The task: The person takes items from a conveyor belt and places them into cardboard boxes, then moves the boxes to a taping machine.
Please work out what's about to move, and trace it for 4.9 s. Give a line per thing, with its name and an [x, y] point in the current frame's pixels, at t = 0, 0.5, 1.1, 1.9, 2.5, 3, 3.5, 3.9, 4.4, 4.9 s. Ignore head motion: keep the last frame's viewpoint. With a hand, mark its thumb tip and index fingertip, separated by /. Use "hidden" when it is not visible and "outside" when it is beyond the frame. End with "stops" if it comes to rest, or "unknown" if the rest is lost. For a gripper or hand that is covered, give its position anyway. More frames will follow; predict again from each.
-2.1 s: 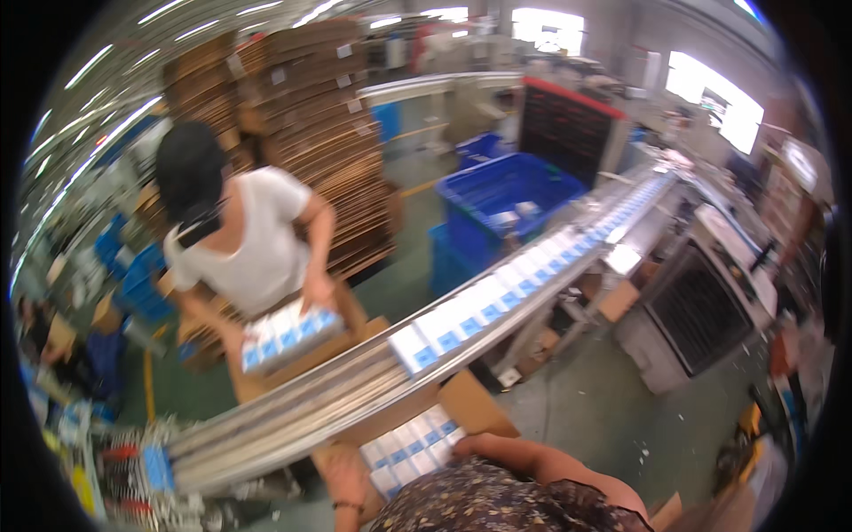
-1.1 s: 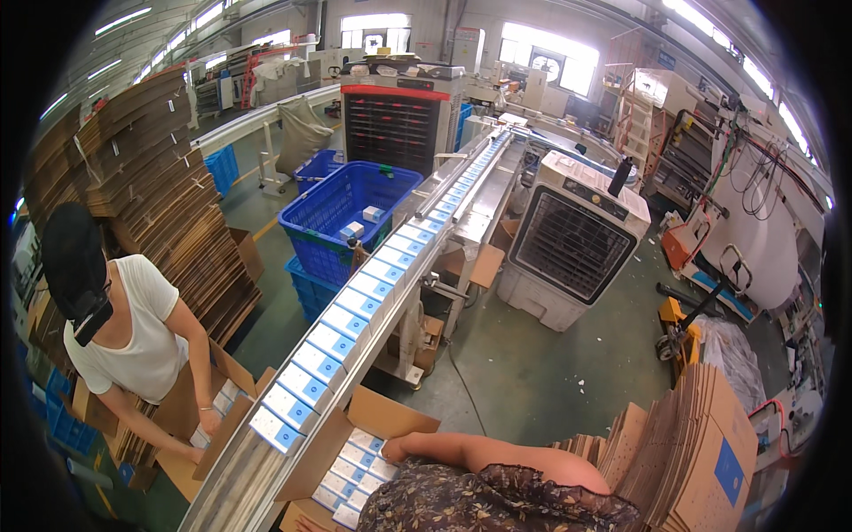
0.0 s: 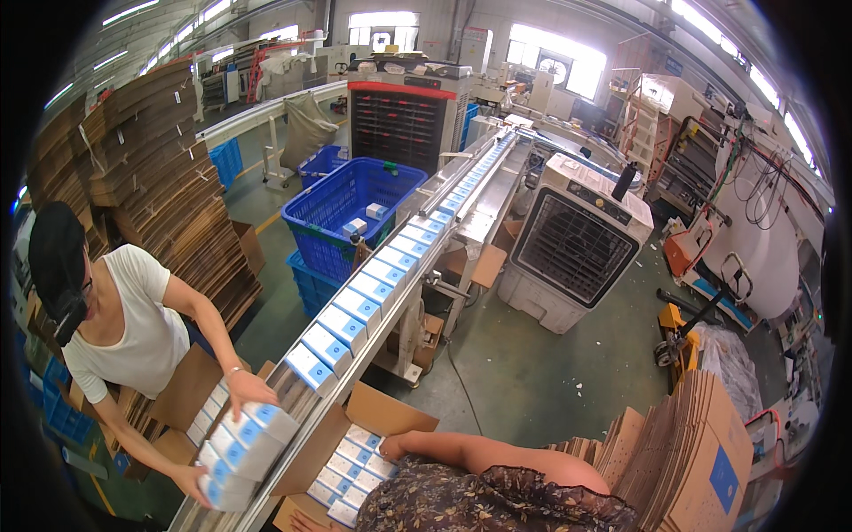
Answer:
row of five blue-white tissue packs: hidden hidden [384, 267] [367, 303] [282, 388] [329, 457] [336, 469] [347, 464] stops
row of five blue-white tissue packs: hidden hidden hidden hidden [362, 280] [362, 280] [362, 280] [362, 280] [362, 280] [312, 347]
left hand: [334, 520]/[296, 512] [335, 522]/[298, 516] [318, 513]/[305, 510] [352, 474]/[344, 470] [279, 422]/[261, 442] [321, 519]/outside [367, 510]/[351, 500] [363, 497]/[343, 473] [379, 474]/[369, 472] [292, 410]/[269, 413]
right hand: [384, 463]/[387, 457] [386, 461]/[387, 456] [364, 379]/[356, 377] [391, 270]/[398, 258] [319, 358]/[323, 333] [406, 387]/[398, 346] [398, 447]/[399, 438] [357, 446]/[355, 430] [390, 336]/[385, 332] [342, 318]/[349, 292]

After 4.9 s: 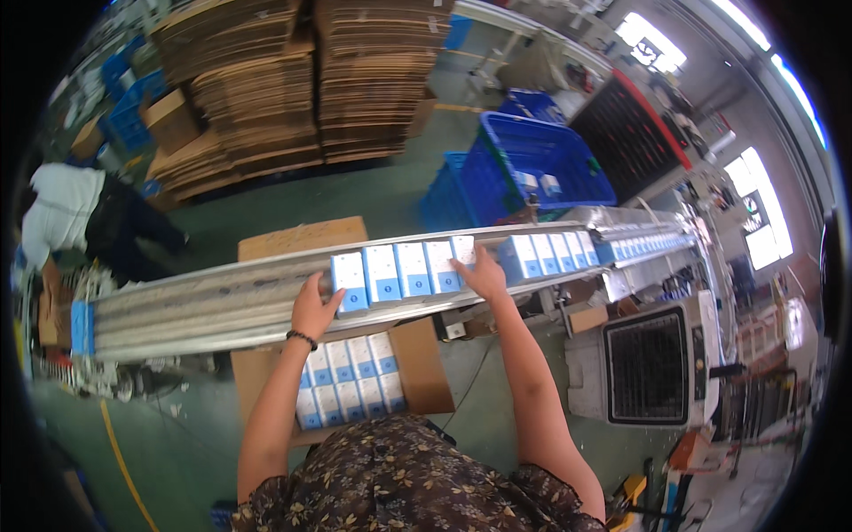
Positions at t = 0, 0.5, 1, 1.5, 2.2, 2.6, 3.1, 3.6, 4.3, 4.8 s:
brown cardboard box: [346, 380] [346, 380] [346, 380] [346, 380] [346, 380] [346, 380] [346, 380] [353, 392] [362, 397] [317, 407]
row of five blue-white tissue packs: [410, 270] [283, 337] [354, 406] [355, 409] [355, 409] [355, 409] [355, 409] [355, 409] hidden hidden
row of five blue-white tissue packs: [556, 253] [556, 253] [556, 253] [507, 266] [383, 280] [347, 376] [343, 365] [349, 368] hidden hidden
left hand: [342, 293]/[321, 277] [212, 371]/[169, 316] [321, 438]/[309, 439] [416, 364]/[417, 353] [325, 312]/[267, 283] [317, 413]/[271, 387] [317, 361]/[283, 356] [218, 389]/[210, 378] [335, 398]/[317, 373] [253, 390]/[252, 398]
right hand: [452, 262]/[476, 246] [372, 332]/[407, 284] [462, 385]/[467, 373] [550, 268]/[557, 258] [455, 279]/[494, 243] [413, 394]/[445, 360] [375, 354]/[403, 336] [455, 393]/[472, 378] [401, 394]/[418, 355] [421, 355]/[410, 368]

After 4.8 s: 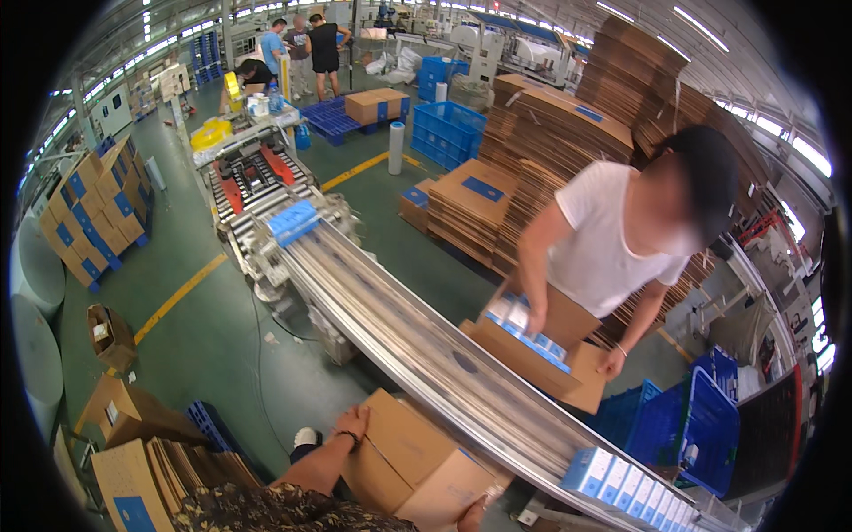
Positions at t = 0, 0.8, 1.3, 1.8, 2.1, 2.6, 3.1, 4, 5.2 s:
brown cardboard box: [419, 465] [144, 292] [200, 136] [227, 98] [219, 122] [173, 169] [173, 169] hidden hidden
brown cardboard box: hidden hidden hidden hidden hidden [106, 473] [134, 494] [341, 531] outside
left hand: [370, 407]/[358, 408] [146, 321]/[142, 336] [219, 196]/[210, 191] [262, 193]/[267, 185] [207, 269]/[208, 271] [115, 385]/[103, 387] [186, 485]/[165, 477] outside [501, 505]/[528, 497]
right hand: [492, 498]/[474, 499] [250, 321]/[250, 335] [269, 240]/[262, 242] [281, 196]/[289, 205] [285, 188]/[293, 196] [238, 344]/[239, 345] [238, 364]/[243, 359] outside outside

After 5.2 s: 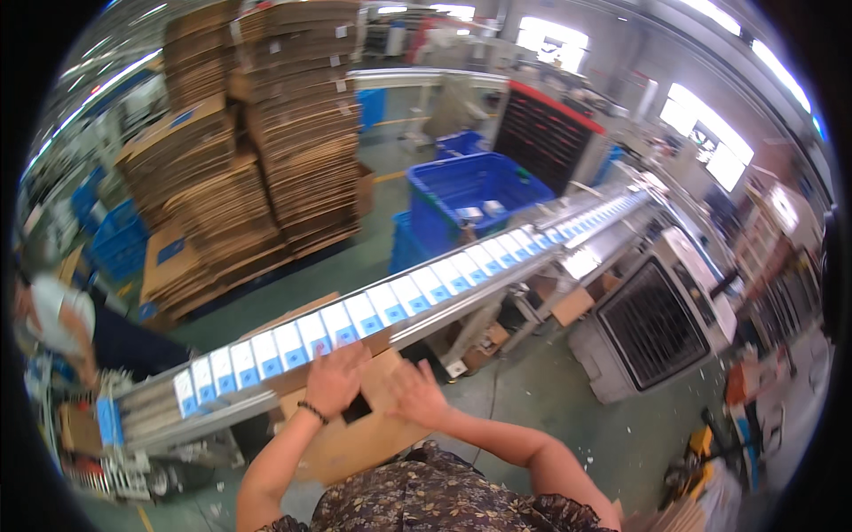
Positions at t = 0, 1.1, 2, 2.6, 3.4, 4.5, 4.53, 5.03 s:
brown cardboard box: [357, 419] [375, 422] [455, 363] stops
row of five blue-white tissue packs: hidden hidden [374, 316] [377, 311] [441, 396] [453, 385] stops
row of five blue-white tissue packs: hidden hidden [481, 233] [481, 233] [481, 233] [400, 279] [409, 273] [433, 353]
left hand: [353, 389]/[354, 367] [328, 438]/[315, 429] [352, 346]/[317, 342] [333, 338]/[294, 325] [425, 425]/[420, 428] [356, 331]/[317, 330] [364, 338]/[322, 337] [435, 402]/[424, 388]
right hand: [392, 415]/[396, 387] [391, 448]/[387, 436] [412, 319]/[419, 295] [418, 306]/[432, 272] [507, 364]/[499, 353] [431, 285]/[443, 254] [448, 285]/[458, 253] [483, 372]/[488, 366]

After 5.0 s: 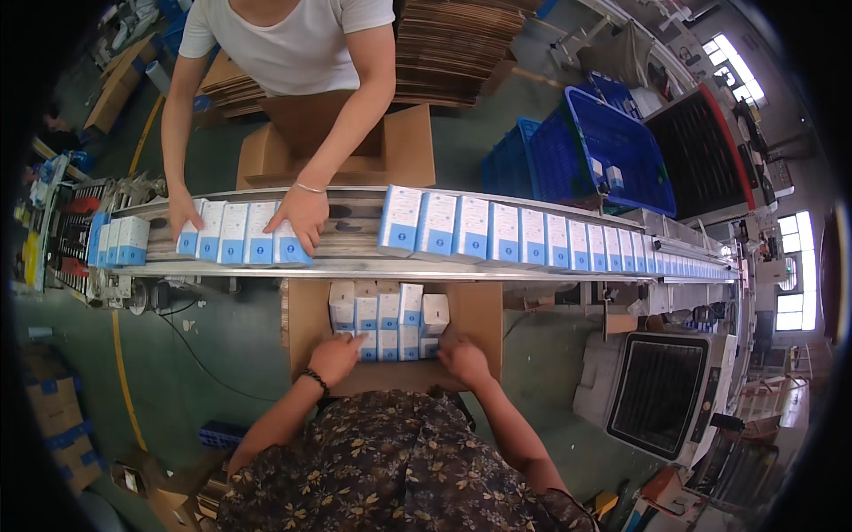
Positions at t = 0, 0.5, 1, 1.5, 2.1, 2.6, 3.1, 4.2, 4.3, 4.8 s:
brown cardboard box: [395, 332] [395, 332] [395, 332] [395, 332] [434, 349] [438, 337] stops
row of five blue-white tissue packs: [389, 307] [390, 320] [423, 309] [423, 309] [423, 309] [423, 309] [423, 309] [423, 309] hidden hidden
row of five blue-white tissue packs: [470, 227] [470, 227] [470, 227] [407, 219] [431, 358] [438, 351] [432, 354] stops
row of five blue-white tissue packs: hidden hidden hidden hidden [550, 242] [550, 242] [515, 242] [473, 266] [487, 358] [432, 314]
left hand: [357, 358]/[357, 335] [381, 330]/[373, 305] [388, 280]/[389, 262] [338, 220]/[301, 201] [400, 390]/[381, 373] [443, 358]/[441, 346] [469, 326]/[473, 318] [363, 334]/[290, 298] [366, 372]/[326, 340] [416, 372]/[414, 331]
right hand: [434, 358]/[446, 353] [397, 303]/[412, 288] [498, 298]/[501, 282] [455, 232]/[497, 207] [483, 386]/[488, 375] [494, 346]/[490, 332] [567, 261]/[583, 248] [539, 327]/[589, 294] [531, 359]/[571, 332] [452, 349]/[460, 317]

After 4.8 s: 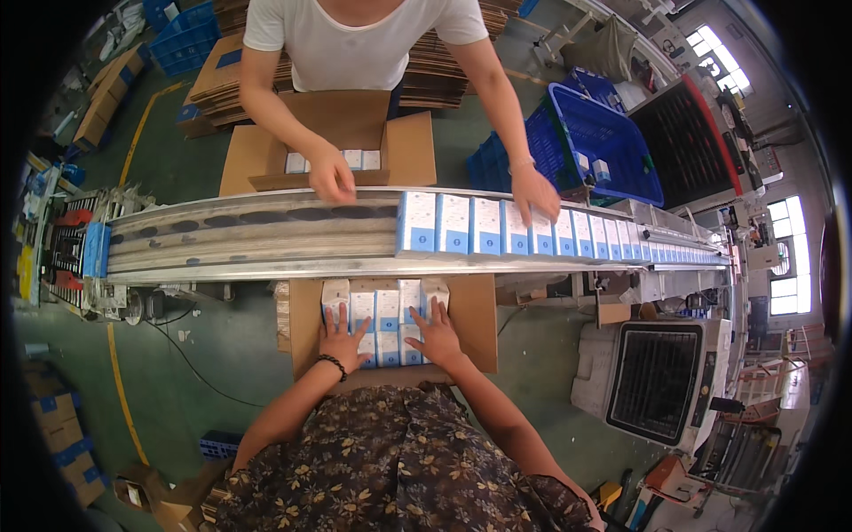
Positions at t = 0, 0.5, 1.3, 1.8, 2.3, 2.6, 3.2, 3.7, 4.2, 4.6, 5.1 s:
row of five blue-white tissue packs: [598, 235] [598, 235] [530, 231] [386, 214] [394, 350] stops
row of five blue-white tissue packs: hidden hidden hidden hidden hidden [646, 247] [619, 249] [594, 246] [455, 216] [421, 333] [384, 305]
left hand: [373, 363]/[370, 323] [369, 330]/[364, 301] [420, 248]/[417, 240] [310, 236]/[277, 213] [339, 374]/[324, 370] [333, 369]/[328, 363] [413, 370]/[401, 357] [438, 326]/[434, 318] [393, 225]/[358, 218] [363, 354]/[310, 306] [361, 307]/[333, 303]
right hand: [409, 341]/[414, 309] [385, 335]/[381, 307] [554, 229]/[573, 226] [441, 236]/[475, 209] [463, 363]/[470, 345] [567, 289]/[571, 282] [640, 260]/[647, 258] [621, 245]/[628, 244] [493, 226]/[513, 210] [494, 331]/[532, 309] [415, 308]/[456, 286]

